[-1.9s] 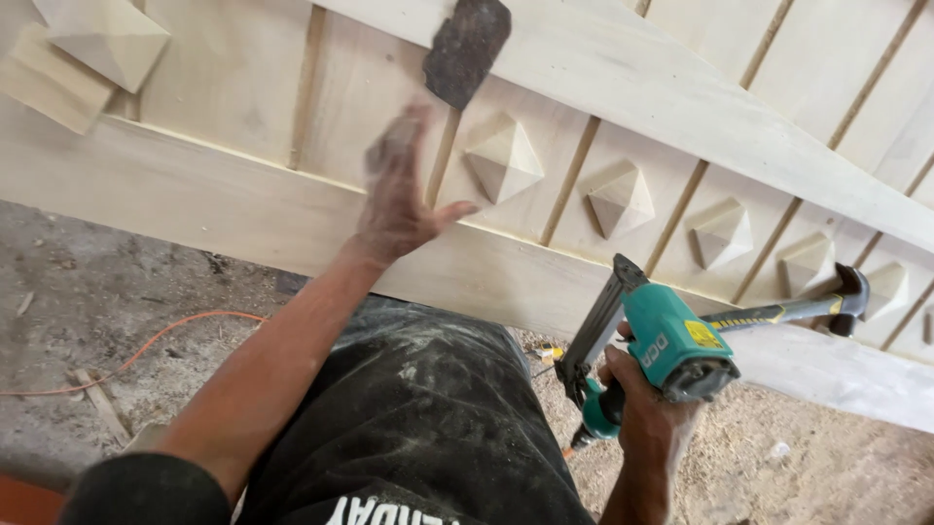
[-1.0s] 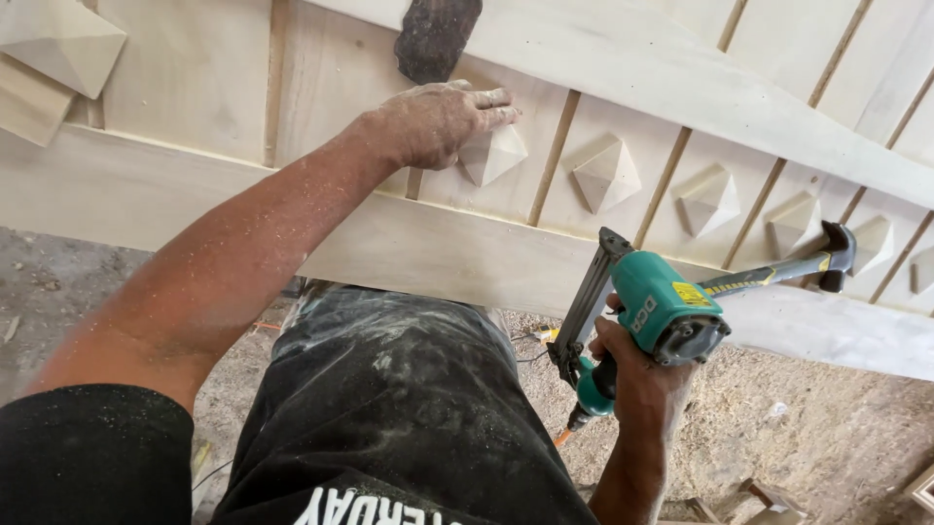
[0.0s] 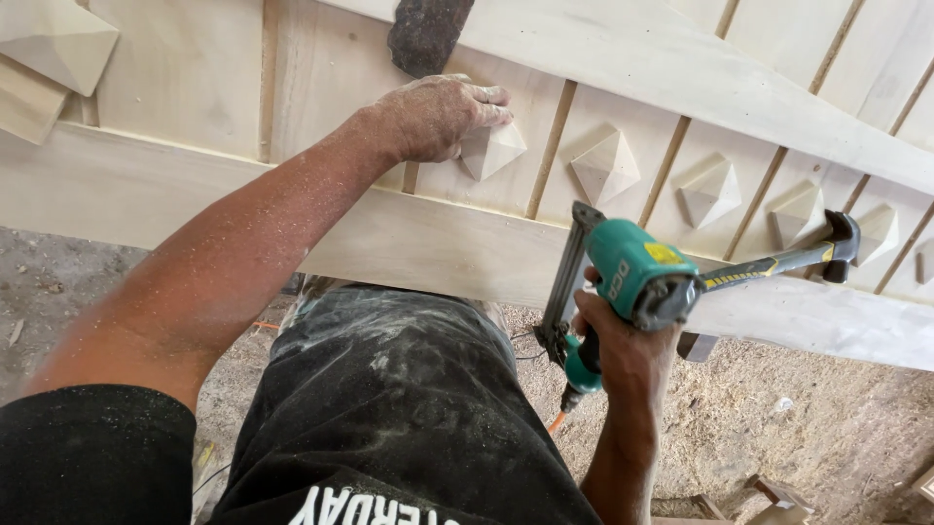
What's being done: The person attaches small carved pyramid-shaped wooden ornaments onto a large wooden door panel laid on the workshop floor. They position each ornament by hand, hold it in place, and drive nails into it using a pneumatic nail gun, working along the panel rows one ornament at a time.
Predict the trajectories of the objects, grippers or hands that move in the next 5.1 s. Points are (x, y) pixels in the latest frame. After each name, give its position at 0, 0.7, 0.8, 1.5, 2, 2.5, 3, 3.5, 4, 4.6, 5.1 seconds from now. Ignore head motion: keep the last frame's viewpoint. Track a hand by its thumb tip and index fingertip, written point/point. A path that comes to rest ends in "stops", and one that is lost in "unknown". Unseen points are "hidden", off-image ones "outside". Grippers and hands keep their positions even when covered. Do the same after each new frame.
teal pneumatic nail gun: (625, 284) (554, 174) (550, 171) (518, 187) (522, 195) (590, 277) (600, 257) (608, 255) (604, 246) (596, 237) (596, 246)
carved wooden pyramid ornament: (492, 146) (472, 142) (472, 143) (451, 145) (443, 116) stops
carved wooden pyramid ornament: (23, 99) (23, 99) (23, 99) (23, 99) (23, 99) (6, 94) (328, 91) (376, 90) (384, 85) (393, 90) (408, 98)
left hand: (451, 144)/(509, 114) (461, 148)/(518, 101) (466, 144)/(525, 89) (473, 149)/(528, 63) (468, 134)/(510, 60) (98, 138)/outside (300, 77)/(311, 87) (379, 152)/(353, 61) (387, 141)/(359, 57) (393, 147)/(367, 63) (364, 138)/(343, 48)
right hand: (581, 295)/(601, 273) (522, 197)/(526, 189) (519, 193)/(523, 186) (487, 212)/(494, 213) (494, 227)/(512, 221) (554, 287)/(569, 273) (560, 265)/(575, 248) (570, 266)/(582, 254) (565, 259)/(578, 242) (558, 254)/(574, 231) (555, 259)/(570, 238)

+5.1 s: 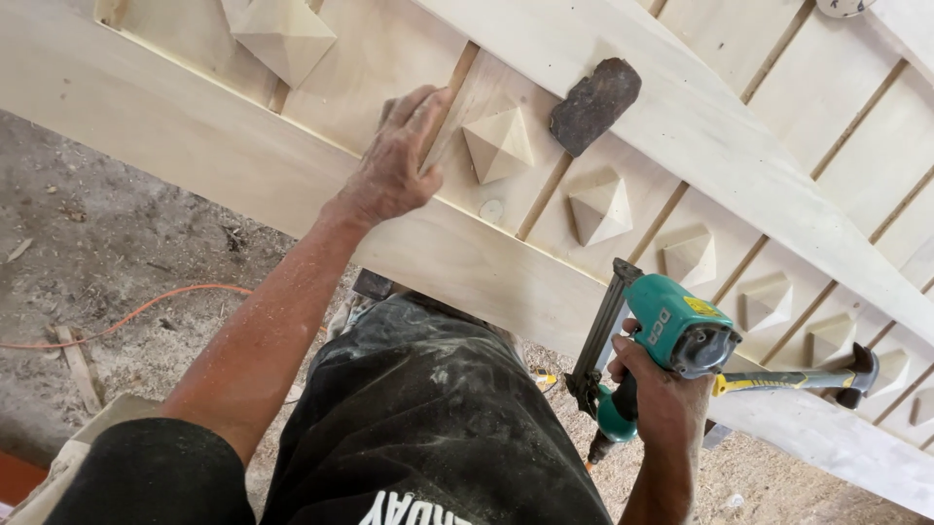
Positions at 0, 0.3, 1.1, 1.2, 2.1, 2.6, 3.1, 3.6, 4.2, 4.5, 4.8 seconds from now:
teal pneumatic nail gun: (661, 335) (650, 322) (622, 272) (617, 253) (564, 170) (538, 186) (541, 232) (575, 311) (573, 297) (557, 284) (554, 285)
carved wooden pyramid ornament: (498, 146) (500, 148) (498, 142) (498, 140) (494, 140) (497, 130) (535, 107) stops
carved wooden pyramid ornament: (285, 36) (285, 36) (285, 36) (285, 36) (285, 36) (285, 36) (322, 31) outside (407, 55) (429, 81) (432, 84)
left hand: (441, 171)/(451, 88) (486, 200)/(472, 103) (484, 192)/(474, 108) (483, 190)/(475, 109) (481, 190)/(478, 117) (477, 174)/(480, 108) (329, 61)/outside (255, 22)/outside (362, 69)/(411, 3) (383, 81)/(446, 41) (389, 73)/(457, 54)
right hand: (619, 339)/(635, 320) (608, 331)/(625, 307) (587, 284)/(599, 264) (581, 271)/(592, 250) (538, 199)/(543, 197) (508, 210)/(514, 208) (495, 240)/(512, 233) (529, 305)/(546, 298) (534, 294)/(555, 282) (511, 281)/(535, 266) (510, 280)/(535, 266)

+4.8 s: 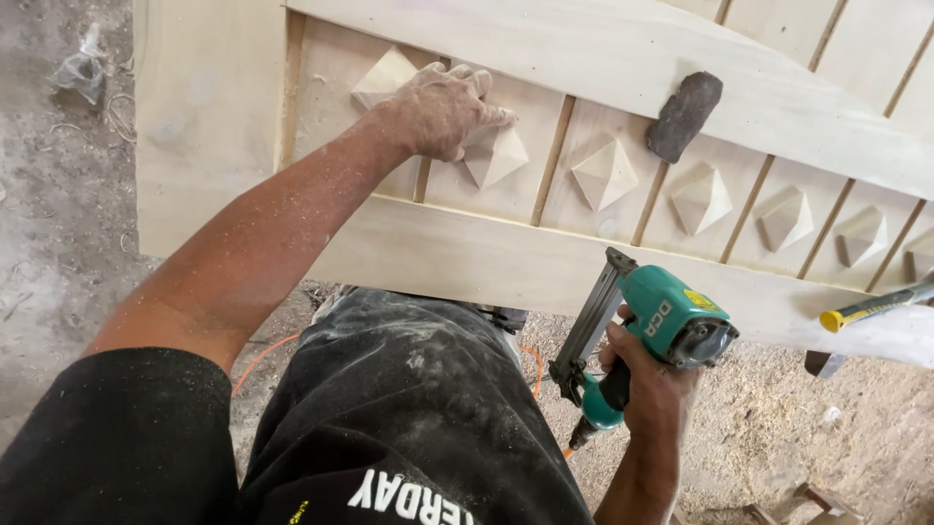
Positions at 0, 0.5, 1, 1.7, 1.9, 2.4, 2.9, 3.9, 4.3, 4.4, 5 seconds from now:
teal pneumatic nail gun: (657, 324) (655, 326) (650, 307) (660, 308) (647, 297) (641, 295) (638, 300) (564, 169) (609, 161) (600, 160) (640, 219)
carved wooden pyramid ornament: (493, 153) (493, 160) (488, 148) (508, 152) (499, 145) (498, 141) (502, 139) (475, 122) (443, 116) (436, 110) (300, 82)
left hand: (454, 154)/(511, 122) (477, 210)/(451, 122) (480, 202)/(455, 130) (480, 213)/(439, 118) (490, 203)/(468, 113) (484, 191)/(470, 116) (487, 192)/(471, 121) (491, 190)/(473, 121) (495, 190)/(478, 127) (496, 190)/(479, 130) (497, 197)/(484, 135)
right hand: (614, 327)/(632, 308) (611, 330)/(626, 314) (606, 316)/(621, 296) (618, 318)/(634, 298) (605, 309)/(620, 291) (600, 309)/(612, 293) (596, 312)/(609, 294) (539, 192)/(542, 188) (573, 184)/(583, 170) (567, 186)/(577, 171) (619, 252)/(619, 211)

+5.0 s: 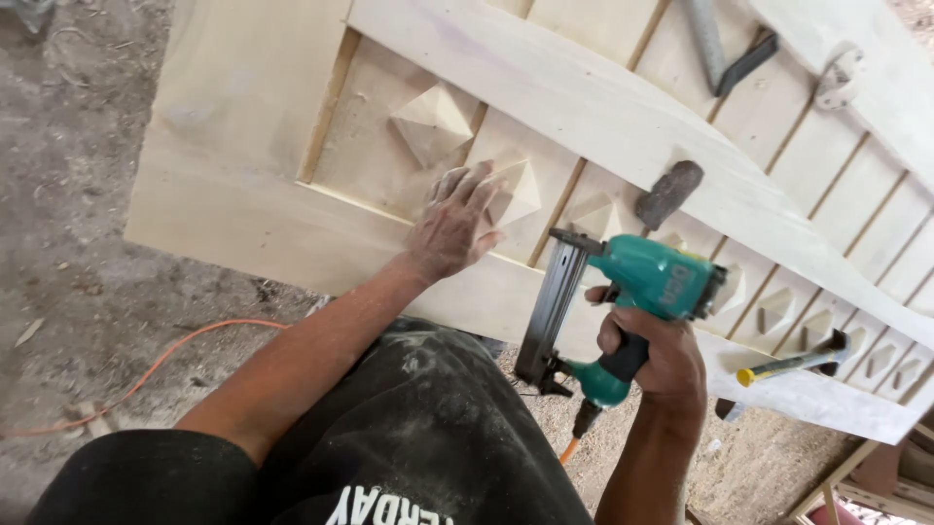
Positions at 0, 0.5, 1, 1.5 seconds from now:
teal pneumatic nail gun: (635, 284) (659, 320) (672, 279) (860, 256)
left hand: (499, 238)/(500, 182) (553, 267)/(559, 262) (404, 169)/(404, 186) (274, 194)/(276, 202)
right hand: (617, 311)/(615, 272) (648, 362)/(631, 289) (645, 303)/(656, 255) (811, 243)/(826, 227)

